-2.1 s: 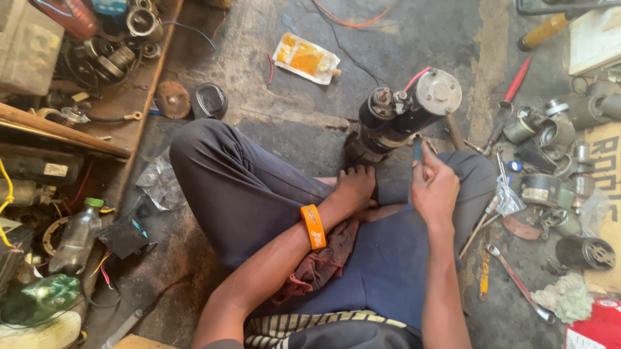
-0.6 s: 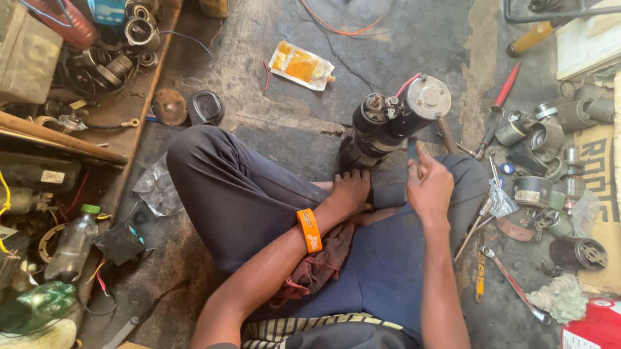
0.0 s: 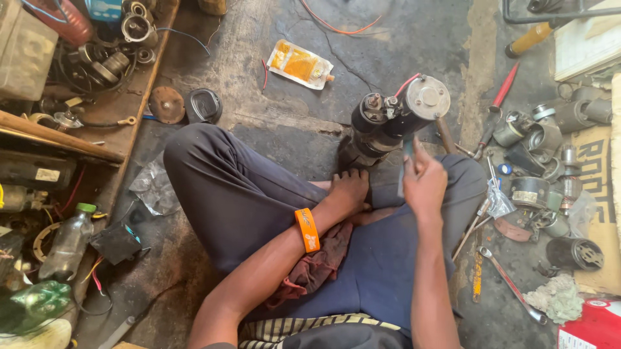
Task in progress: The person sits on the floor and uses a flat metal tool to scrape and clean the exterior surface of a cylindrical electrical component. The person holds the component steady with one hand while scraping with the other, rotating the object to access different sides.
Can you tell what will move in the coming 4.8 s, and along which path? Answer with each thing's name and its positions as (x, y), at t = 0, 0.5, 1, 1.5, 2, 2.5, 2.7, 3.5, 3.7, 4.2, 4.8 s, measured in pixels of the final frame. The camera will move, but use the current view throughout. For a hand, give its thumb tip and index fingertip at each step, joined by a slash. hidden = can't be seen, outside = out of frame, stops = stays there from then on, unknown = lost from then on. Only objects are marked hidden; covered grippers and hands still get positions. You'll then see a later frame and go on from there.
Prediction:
flat metal scraper blade: (405, 166) (404, 167) (404, 170) (406, 165) (407, 163) (414, 159) (415, 160) (408, 165) (407, 162) (410, 152) (409, 164)
left hand: (367, 207)/(361, 177) (367, 208)/(362, 177) (367, 208)/(361, 177) (367, 208)/(361, 177) (368, 208)/(361, 175) (366, 206)/(361, 174) (366, 207)/(361, 175) (392, 150)/(360, 95) (387, 145)/(388, 89) (385, 135)/(379, 105) (385, 134)/(380, 101)
right hand: (406, 159)/(416, 138) (407, 161)/(417, 141) (406, 164)/(417, 143) (407, 154)/(416, 135) (407, 155)/(416, 136) (413, 151)/(419, 131) (412, 147)/(418, 127) (410, 160)/(418, 141) (406, 146)/(412, 131) (411, 137)/(413, 127) (410, 154)/(417, 138)

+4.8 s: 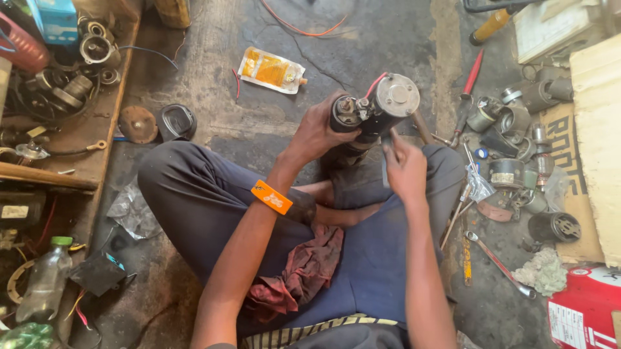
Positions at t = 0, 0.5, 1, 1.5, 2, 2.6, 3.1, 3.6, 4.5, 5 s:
flat metal scraper blade: (386, 159) (387, 162) (385, 164) (386, 163) (385, 161) (385, 157) (387, 152) (396, 177) (383, 151) (389, 150)
right hand: (387, 149)/(391, 133) (387, 152)/(393, 136) (386, 159)/(394, 138) (386, 158)/(393, 137) (387, 157)/(393, 137) (387, 142)/(391, 128) (388, 137)/(395, 121) (395, 170)/(401, 151) (387, 140)/(397, 124) (390, 135)/(401, 117)

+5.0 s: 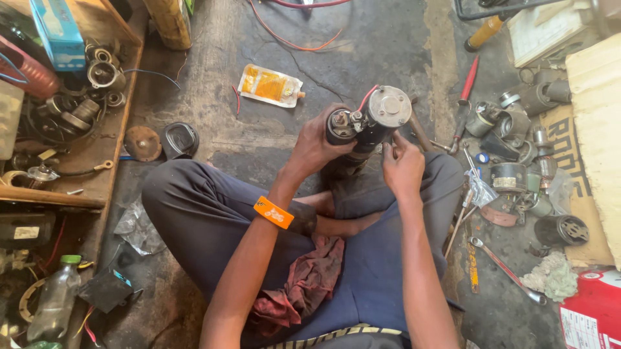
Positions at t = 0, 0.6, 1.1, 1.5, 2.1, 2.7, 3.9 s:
flat metal scraper blade: (386, 157) (391, 171) (387, 167) (387, 170) (385, 160) (381, 168) (386, 158)
right hand: (387, 143)/(397, 125) (388, 166)/(394, 148) (387, 160)/(395, 139) (387, 160)/(396, 140) (385, 150)/(395, 130) (383, 159)/(392, 139) (385, 141)/(387, 130)

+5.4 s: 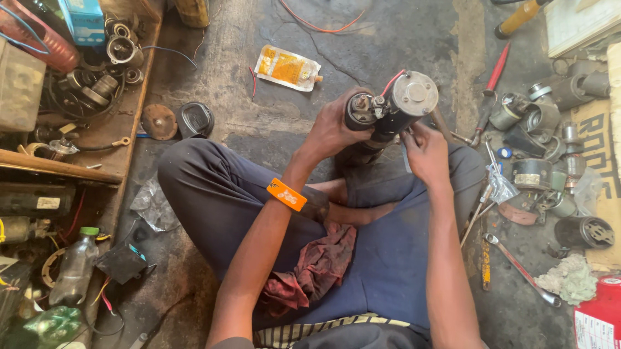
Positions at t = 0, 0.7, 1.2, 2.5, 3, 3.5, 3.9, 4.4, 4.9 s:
black and silver starter motor: (385, 118) (388, 119) (389, 121) (389, 118) (388, 120) (390, 120) (387, 118) (387, 117) (390, 92)
flat metal scraper blade: (406, 148) (404, 162) (394, 167) (387, 160) (392, 158) (400, 148) (400, 149) (406, 180) (490, 143)
left hand: (372, 132)/(369, 95) (373, 132)/(369, 97) (373, 133)/(371, 100) (376, 129)/(370, 97) (377, 131)/(370, 96) (378, 131)/(372, 97) (377, 131)/(373, 97) (376, 128)/(372, 94) (363, 123)/(363, 70)
right hand: (407, 136)/(408, 124) (403, 153)/(407, 135) (395, 160)/(407, 140) (389, 153)/(407, 135) (394, 148)/(412, 131) (405, 133)/(413, 120) (403, 134)/(408, 120) (403, 171)/(412, 150) (491, 137)/(512, 115)

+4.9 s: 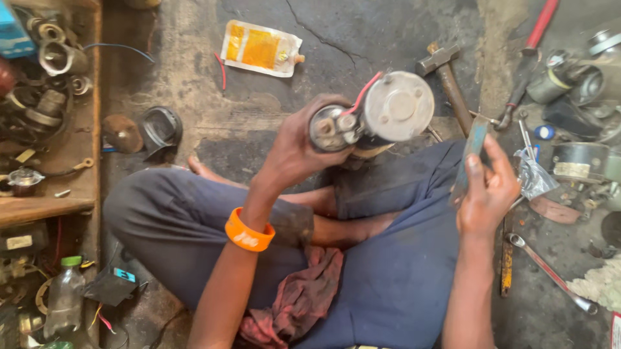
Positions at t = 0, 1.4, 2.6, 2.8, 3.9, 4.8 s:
black and silver starter motor: (371, 121) (394, 212) (401, 137) (398, 137) (386, 133) (389, 136)
flat metal scraper blade: (471, 160) (501, 194) (403, 164) (399, 172) (398, 166) (403, 153)
left hand: (350, 149)/(345, 103) (349, 234)/(367, 160) (391, 164)/(376, 131) (379, 169)/(374, 129) (380, 163)/(362, 127) (381, 162)/(368, 129)
right hand: (470, 155)/(487, 134) (502, 194)/(522, 177) (405, 148)/(403, 139) (403, 162)/(409, 145) (401, 159)/(410, 141) (403, 141)/(404, 134)

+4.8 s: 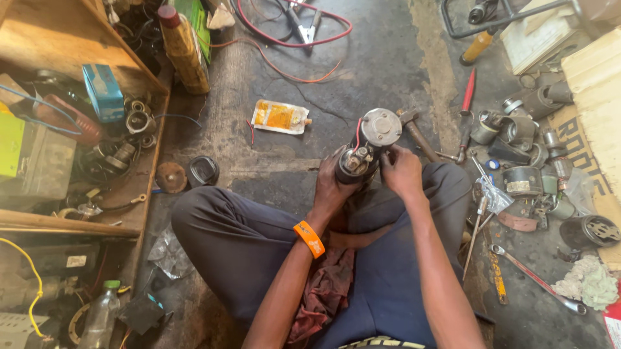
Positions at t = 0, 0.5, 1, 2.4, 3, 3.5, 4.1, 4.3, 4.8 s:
flat metal scraper blade: (384, 165) (387, 164) (382, 165) (382, 189) (383, 188) (384, 186) (383, 191) (386, 186) (385, 197)
right hand: (383, 154)/(384, 147) (383, 151)/(386, 145) (383, 153)/(384, 144) (385, 186)/(389, 165) (382, 182)/(387, 159) (385, 182)/(391, 160) (384, 188)/(386, 167) (384, 183)/(387, 164) (380, 188)/(379, 168)

